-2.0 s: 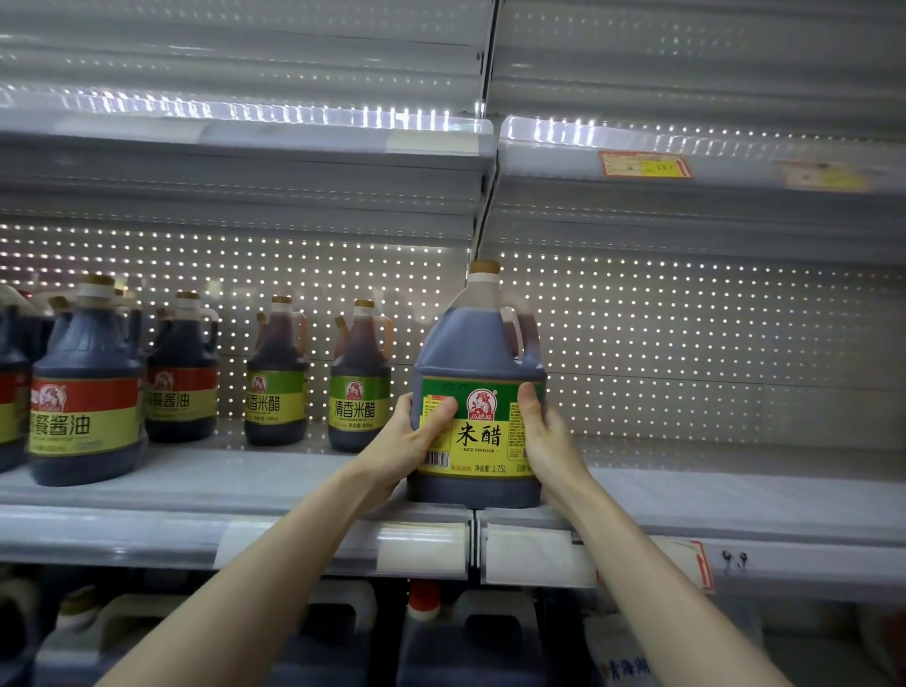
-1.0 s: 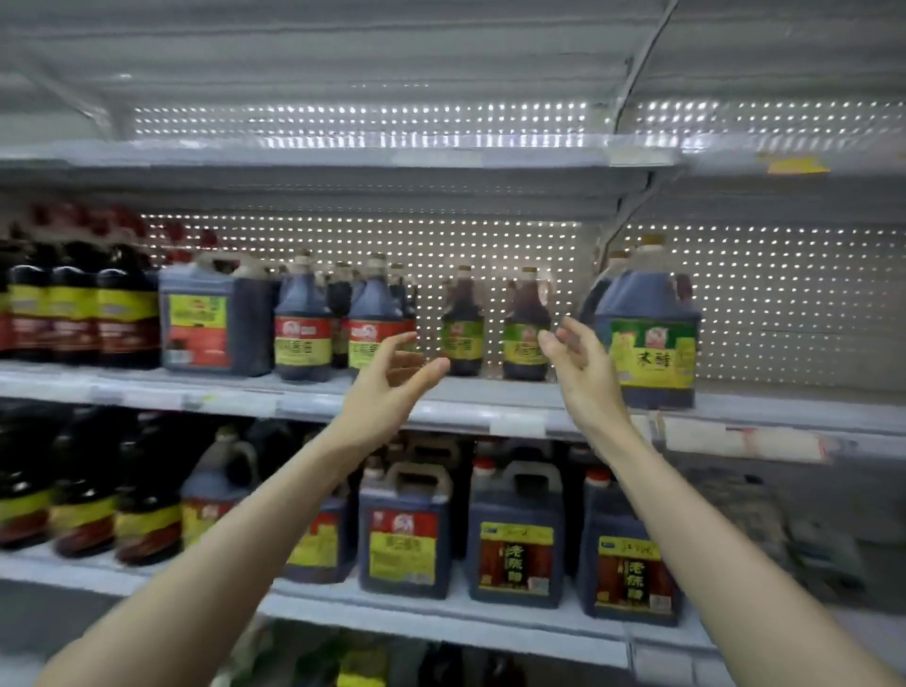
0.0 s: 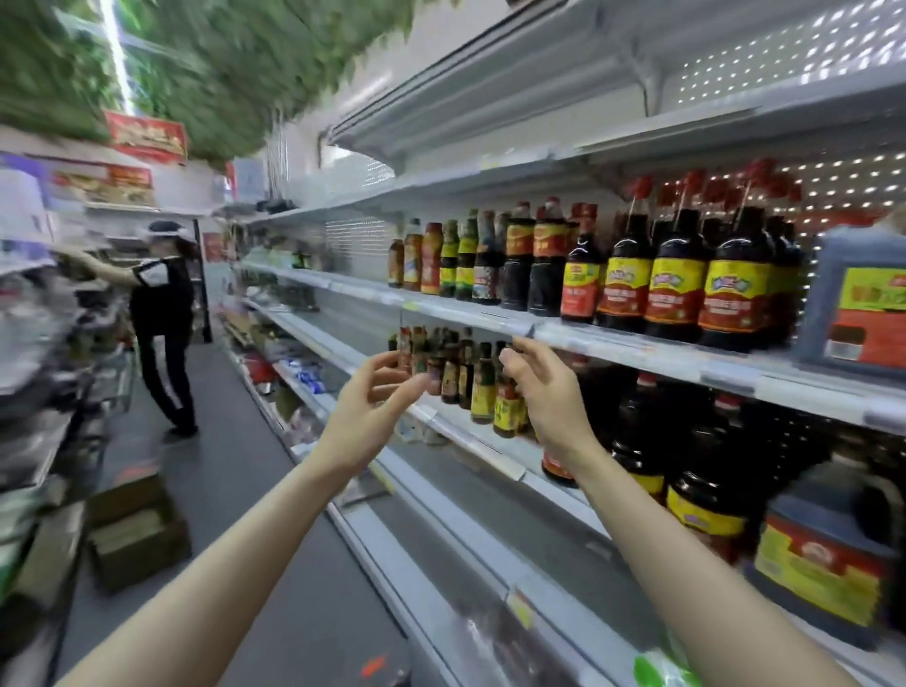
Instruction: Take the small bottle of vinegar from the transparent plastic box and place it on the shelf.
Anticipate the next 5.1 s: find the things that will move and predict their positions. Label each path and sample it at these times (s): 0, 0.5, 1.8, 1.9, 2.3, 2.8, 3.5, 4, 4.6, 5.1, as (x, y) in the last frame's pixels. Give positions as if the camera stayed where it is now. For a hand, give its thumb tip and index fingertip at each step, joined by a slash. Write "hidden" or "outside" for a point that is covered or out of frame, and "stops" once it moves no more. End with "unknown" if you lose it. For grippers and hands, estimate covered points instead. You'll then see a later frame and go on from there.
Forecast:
small vinegar bottle with green and yellow label: hidden hidden (394, 626) (394, 626) (394, 655) (394, 650) (399, 512) (397, 379) (506, 383) outside
left hand: (422, 373)/(406, 347) (366, 338)/(363, 329) (382, 594)/(381, 596) (382, 608)/(380, 607) (377, 637)/(377, 639) (376, 628)/(375, 631) (394, 518)/(415, 518) (388, 395)/(441, 374) (496, 424)/(619, 346) outside
right hand: (503, 348)/(506, 335) (416, 329)/(422, 323) (398, 623)/(400, 625) (395, 641)/(399, 644) (394, 656)/(398, 669) (400, 651)/(405, 657) (421, 501)/(412, 508) (426, 326)/(427, 358) (587, 265)/(564, 268) outside

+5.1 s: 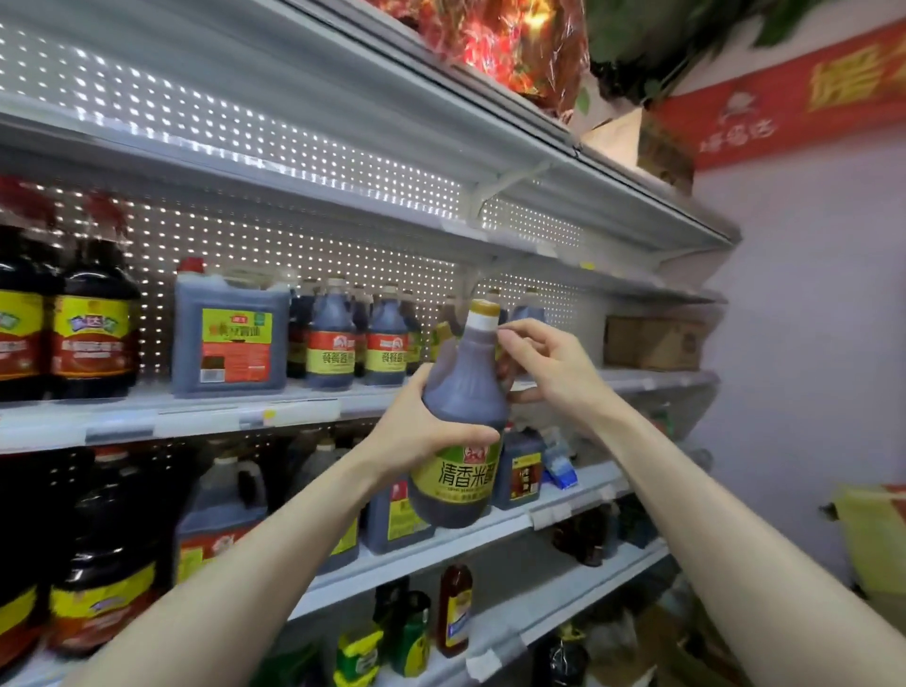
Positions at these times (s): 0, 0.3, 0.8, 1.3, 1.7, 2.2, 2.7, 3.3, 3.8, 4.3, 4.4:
small vinegar bottle with green and yellow label: (463, 418) (513, 377) (538, 358) (536, 329) (515, 329) (504, 336) (506, 336) stops
left hand: (494, 440)/(467, 373) (537, 390)/(506, 348) (550, 367)/(520, 338) (534, 339)/(511, 312) (518, 336)/(491, 314) (501, 335)/(479, 323) (488, 337)/(480, 335) (488, 338)/(484, 337) (488, 340)/(479, 338) stops
right hand: (499, 334)/(489, 340) (534, 322)/(531, 333) (542, 315)/(536, 324) (531, 295)/(531, 302) (510, 296)/(507, 303) (498, 303)/(492, 309) (498, 333)/(483, 339) (497, 336)/(485, 340) (498, 336)/(483, 339) (499, 335)/(485, 335) (502, 333)/(491, 330)

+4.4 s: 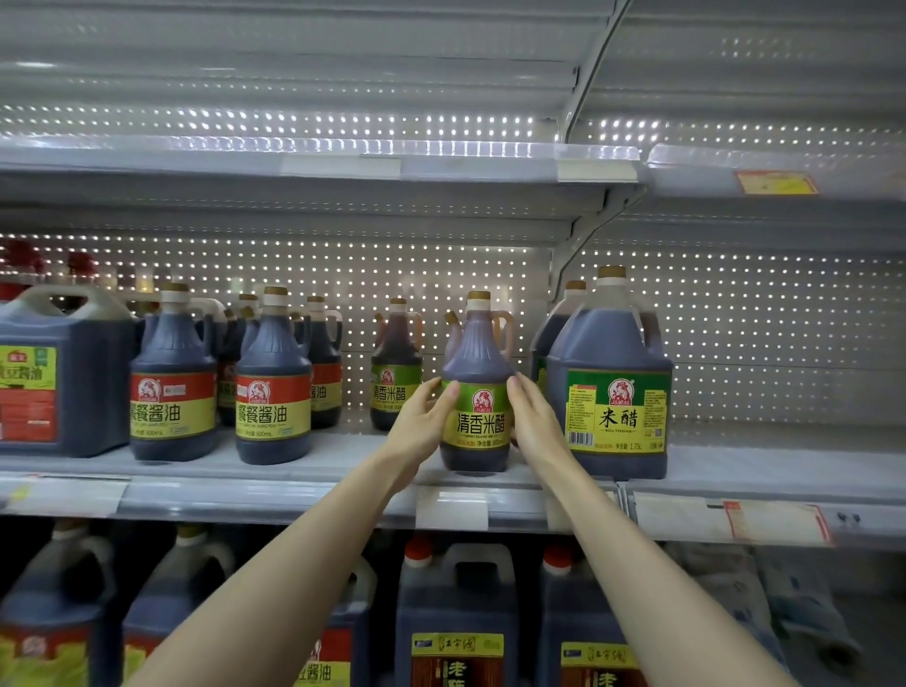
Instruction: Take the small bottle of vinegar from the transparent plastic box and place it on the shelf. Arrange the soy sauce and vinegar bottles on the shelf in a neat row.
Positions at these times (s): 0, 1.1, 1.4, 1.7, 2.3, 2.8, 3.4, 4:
left hand: (457, 382)/(449, 377) outside unknown
right hand: (508, 375)/(508, 366) outside unknown

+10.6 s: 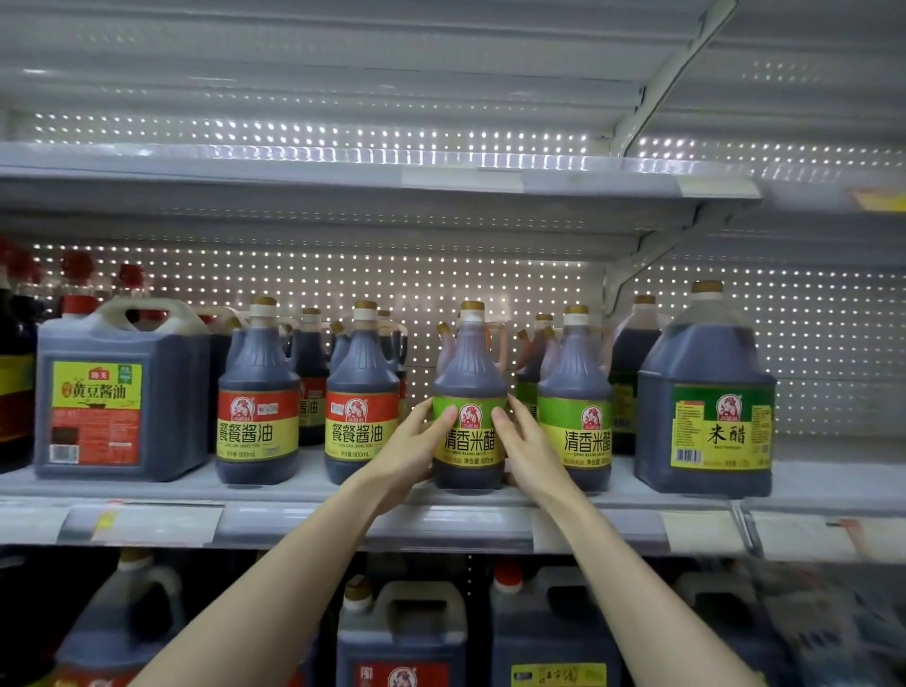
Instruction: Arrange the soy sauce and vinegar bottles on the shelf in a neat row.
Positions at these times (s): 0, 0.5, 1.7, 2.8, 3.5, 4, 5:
left hand: (458, 406)/(453, 396) (463, 415)/(450, 401) (461, 420)/(450, 401) (397, 399)/(389, 380) outside unknown
right hand: (493, 405)/(493, 384) (498, 404)/(497, 386) (499, 405)/(497, 389) (471, 386)/(486, 363) outside outside outside

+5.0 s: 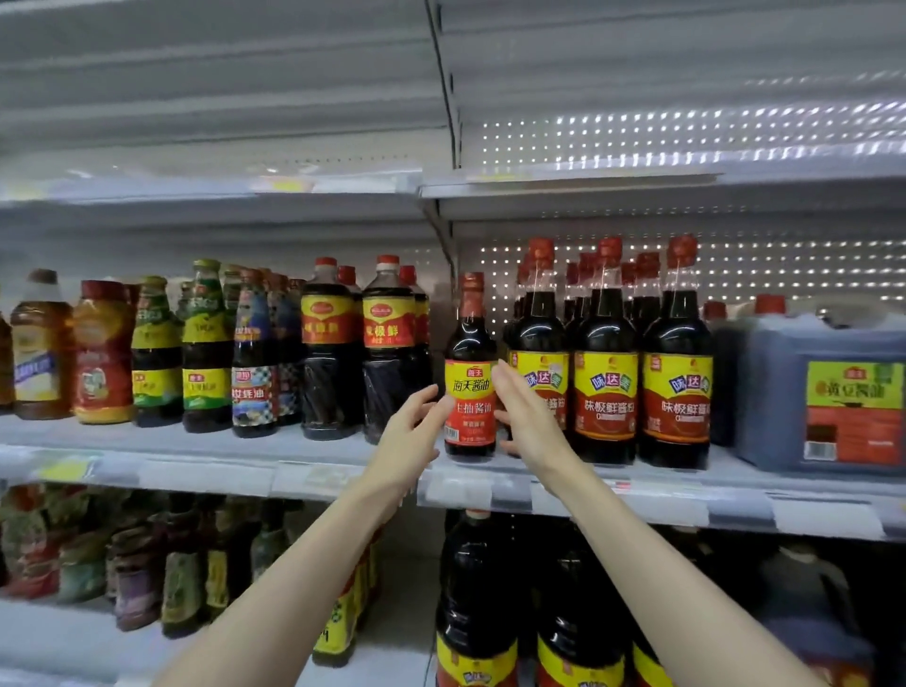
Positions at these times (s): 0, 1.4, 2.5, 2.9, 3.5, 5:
left hand: (452, 392)/(440, 380) (451, 367)/(470, 364) unknown
right hand: (493, 366)/(498, 355) (487, 363)/(470, 368) (481, 364)/(467, 362) (480, 369)/(469, 364) (494, 373)/(483, 364) (550, 409)/(565, 377)

